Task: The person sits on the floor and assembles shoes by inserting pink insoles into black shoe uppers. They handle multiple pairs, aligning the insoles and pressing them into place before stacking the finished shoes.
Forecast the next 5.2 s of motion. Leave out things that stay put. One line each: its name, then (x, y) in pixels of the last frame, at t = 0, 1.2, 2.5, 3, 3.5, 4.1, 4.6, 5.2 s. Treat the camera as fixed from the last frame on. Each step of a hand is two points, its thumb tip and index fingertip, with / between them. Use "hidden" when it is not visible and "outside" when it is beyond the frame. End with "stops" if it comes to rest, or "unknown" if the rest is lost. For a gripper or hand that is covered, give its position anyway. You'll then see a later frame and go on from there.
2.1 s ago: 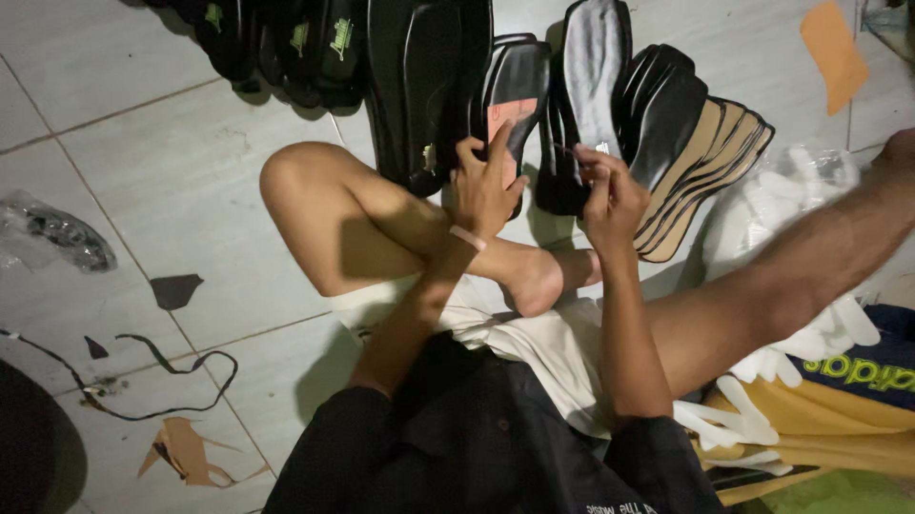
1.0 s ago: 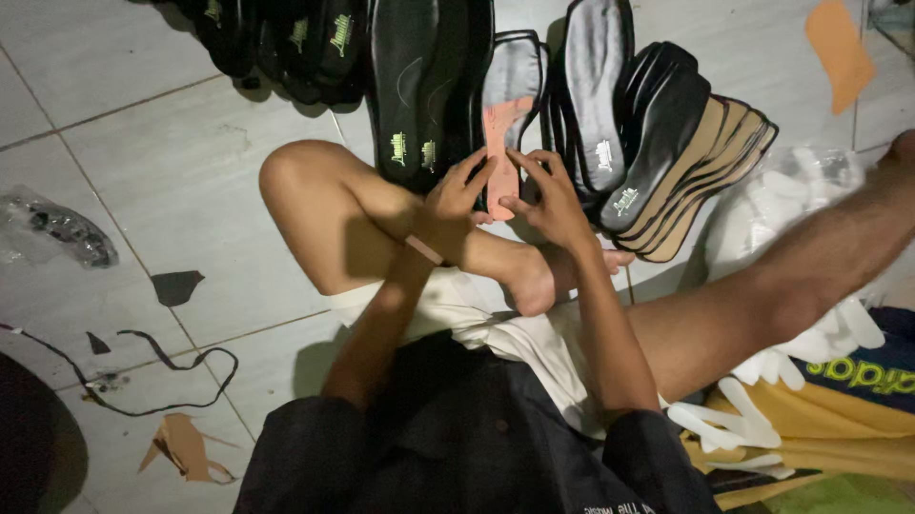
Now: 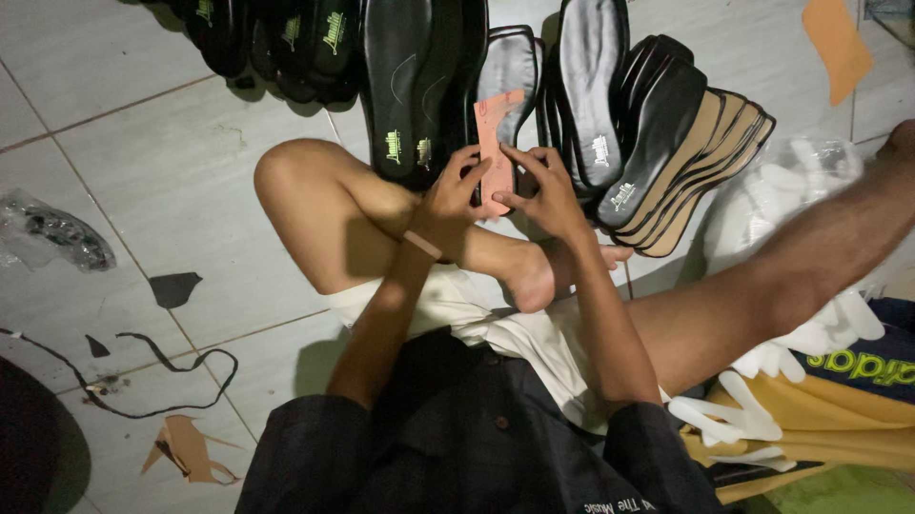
pink paper template: (495, 148) (496, 151) (502, 139) (507, 147) (508, 132) (505, 139) (495, 133) (494, 135)
black insole: (505, 121) (505, 121) (505, 121) (505, 121) (412, 67) (371, 35) stops
left hand: (493, 218)/(491, 161) (487, 178)/(511, 104) (510, 177)/(493, 142) (503, 177)/(473, 142) (467, 120)/(425, 63) (466, 180)/(466, 108) (474, 200)/(489, 133) (474, 203)/(490, 140)
right hand: (498, 201)/(505, 147) (521, 151)/(511, 129) (527, 170)/(529, 157) (500, 171)/(513, 146) (500, 155)/(521, 134) (510, 180)/(521, 141) (495, 176)/(508, 132) (492, 179)/(506, 133)

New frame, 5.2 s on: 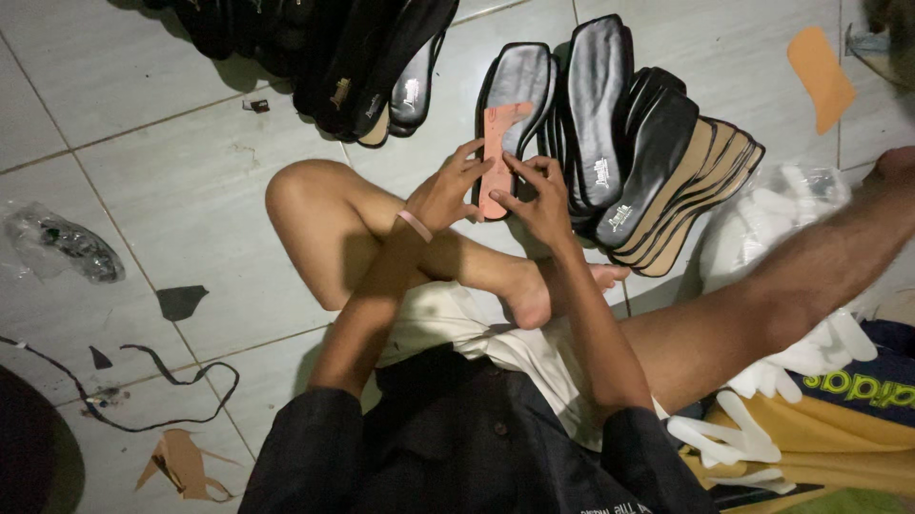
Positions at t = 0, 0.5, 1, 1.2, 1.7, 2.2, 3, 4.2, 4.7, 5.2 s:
pink paper template: (496, 157) (500, 157) (499, 161) (499, 161) (480, 128) (495, 143) (495, 155) (499, 159) (500, 148) (496, 141)
thin marking pen: hidden (554, 158) (547, 138) (520, 142) (580, 152) hidden hidden (549, 130) (562, 149) (575, 167)
black insole: (510, 128) (510, 128) (510, 128) (510, 128) (502, 103) (404, 83) stops
left hand: (475, 221)/(492, 162) (495, 197)/(502, 138) (495, 203)/(514, 122) (491, 199)/(511, 123) (487, 161)/(471, 111) (516, 170)/(492, 119) (474, 217)/(487, 161) (485, 194)/(504, 120) (483, 201)/(509, 122) (501, 163)/(481, 121)
right hand: (494, 199)/(507, 155) (555, 153)/(550, 157) (559, 144)/(551, 133) (527, 166)/(517, 147) (609, 157)/(593, 152) (554, 167)/(544, 169) (495, 222)/(509, 163) (561, 141)/(555, 132) (515, 176)/(509, 153) (595, 165)/(582, 158)

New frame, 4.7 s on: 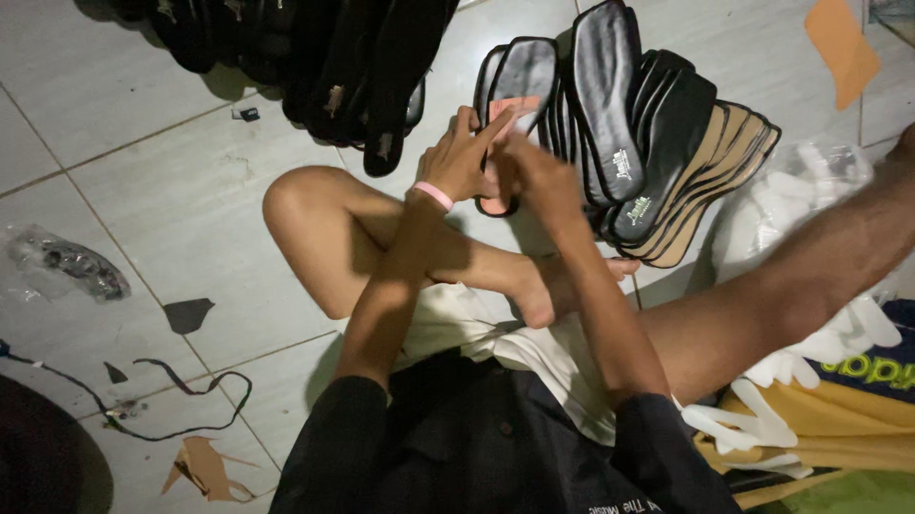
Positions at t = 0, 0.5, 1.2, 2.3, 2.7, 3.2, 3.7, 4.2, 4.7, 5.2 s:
pink paper template: (500, 140) (496, 132) (409, 84) (496, 150) (497, 149) (500, 152) (499, 144) (491, 127) (497, 137) (491, 148)
thin marking pen: (565, 138) (579, 157) (560, 160) hidden hidden (550, 122) (553, 135) (556, 149) hidden hidden
black insole: (515, 123) (513, 128) (405, 71) (393, 93) (393, 93) (393, 93) (393, 93) (393, 93) hidden hidden
black insole: hidden hidden (504, 127) (504, 127) (504, 127) (504, 127) (504, 127) (499, 104) (387, 99) (387, 99)
left hand: (486, 195)/(509, 111) (502, 155)/(479, 113) (447, 128)/(391, 94) (490, 219)/(492, 151) (495, 203)/(493, 152) (500, 192)/(499, 104) (498, 190)/(507, 106) (502, 153)/(500, 105) (515, 156)/(504, 86) (471, 197)/(480, 150)
right hand: (517, 168)/(510, 145) (600, 154)/(586, 147) (596, 152)/(580, 148) (507, 206)/(505, 146) (506, 202)/(517, 137) (563, 124)/(557, 118) (519, 172)/(509, 147) (581, 151)/(568, 146) (558, 156)/(550, 160) (489, 220)/(503, 147)

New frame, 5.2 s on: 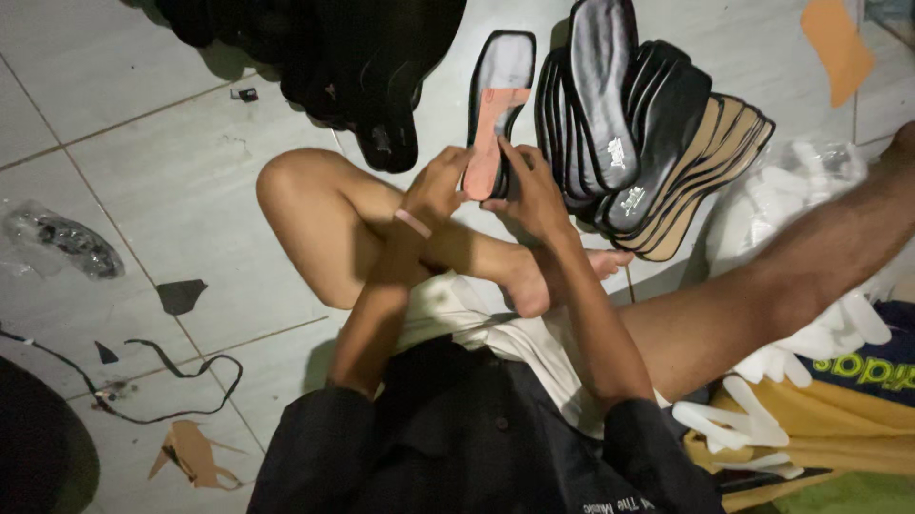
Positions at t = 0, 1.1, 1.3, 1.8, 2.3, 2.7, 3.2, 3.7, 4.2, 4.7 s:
thin marking pen: hidden hidden hidden hidden hidden hidden hidden hidden (566, 131) (528, 110)
left hand: (468, 190)/(479, 142) (470, 194)/(485, 141) (469, 192)/(485, 139) (474, 199)/(489, 145) (475, 196)/(489, 139) (475, 195)/(490, 138) (487, 167)/(496, 114) (490, 171)/(498, 114) (486, 169)/(514, 97) (485, 175)/(511, 101)
right hand: (486, 213)/(501, 139) (498, 203)/(507, 136) (498, 204)/(507, 137) (498, 204)/(508, 136) (504, 204)/(510, 137) (501, 204)/(508, 139) (501, 205)/(508, 140) (503, 203)/(512, 143) (581, 112)/(571, 118) (539, 124)/(533, 112)

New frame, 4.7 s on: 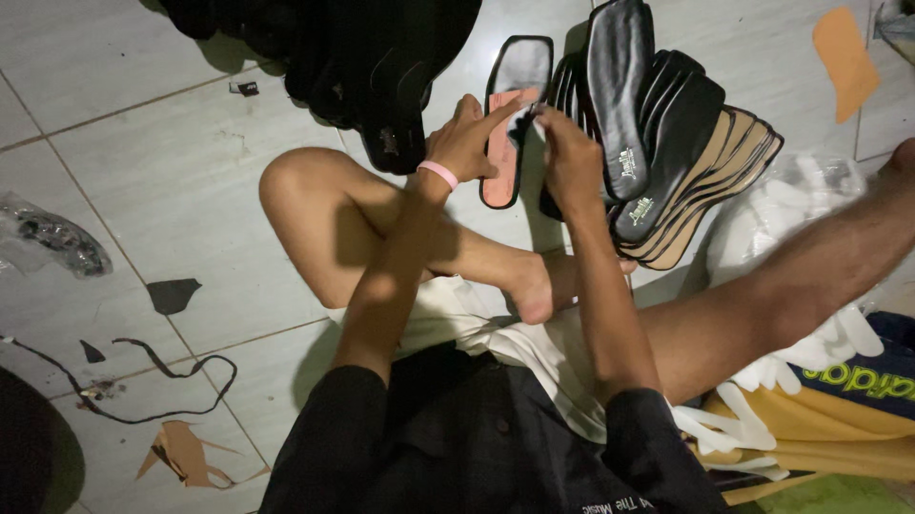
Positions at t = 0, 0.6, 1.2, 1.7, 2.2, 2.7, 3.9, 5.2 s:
pink paper template: (502, 147) (488, 107) (499, 138) (500, 144) (499, 144) (500, 149) (396, 41) (491, 140)
thin marking pen: (535, 113) (585, 139) hidden hidden hidden (552, 130) hidden hidden
black insole: (513, 120) (511, 96) (372, 67) (372, 67) (372, 67) (372, 67) hidden hidden
black insole: hidden hidden (505, 112) (504, 118) (504, 117) (504, 117) (436, 48) (413, 69)
stack of black insoles: (612, 103) (612, 103) (612, 103) (612, 103) (612, 103) (612, 103) (612, 103) (574, 156)
left hand: (487, 176)/(516, 101) (505, 144)/(492, 105) (516, 165)/(491, 105) (476, 197)/(489, 135) (473, 196)/(489, 140) (490, 185)/(509, 105) (372, 71)/(329, 26) (538, 217)/(518, 111)
right hand: (545, 127)/(540, 114) (616, 141)/(601, 137) (524, 157)/(523, 136) (493, 209)/(510, 143) (495, 205)/(507, 142) (563, 119)/(554, 117) (715, 176)/(719, 183) (522, 182)/(550, 140)

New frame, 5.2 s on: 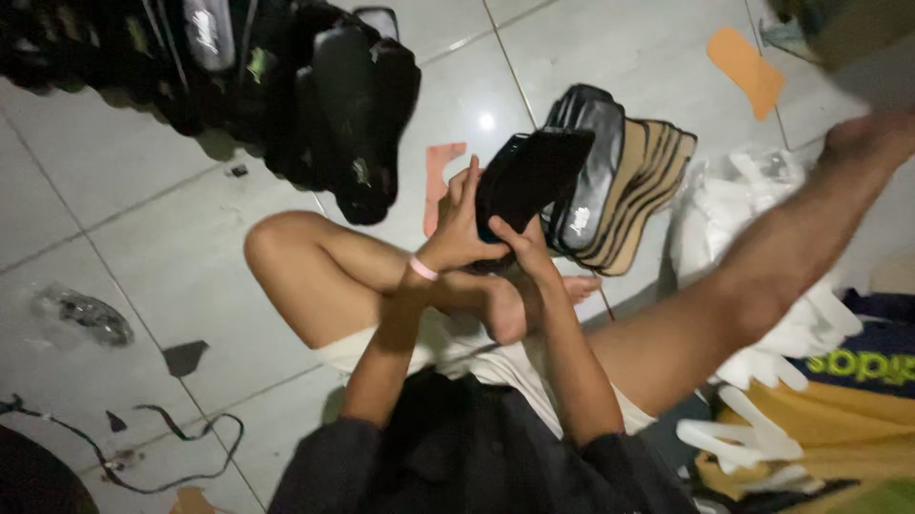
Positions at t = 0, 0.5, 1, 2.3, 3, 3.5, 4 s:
pink paper template: (436, 183) (436, 183) (436, 183) (408, 166) (468, 198) stops
stack of black insoles: (526, 186) (480, 157) (522, 203) (477, 165) stops
left hand: (509, 246)/(472, 155) (416, 161)/(420, 126) (519, 253)/(532, 182) (430, 184)/(398, 167) (470, 259)/(465, 193) (477, 258)/(474, 201) (480, 260)/(475, 199)
right hand: (492, 218)/(516, 179) (476, 195)/(516, 153) (476, 213)/(518, 181) (524, 194)/(546, 171) (488, 241)/(492, 182) (490, 241)/(486, 188) (489, 242)/(485, 188)

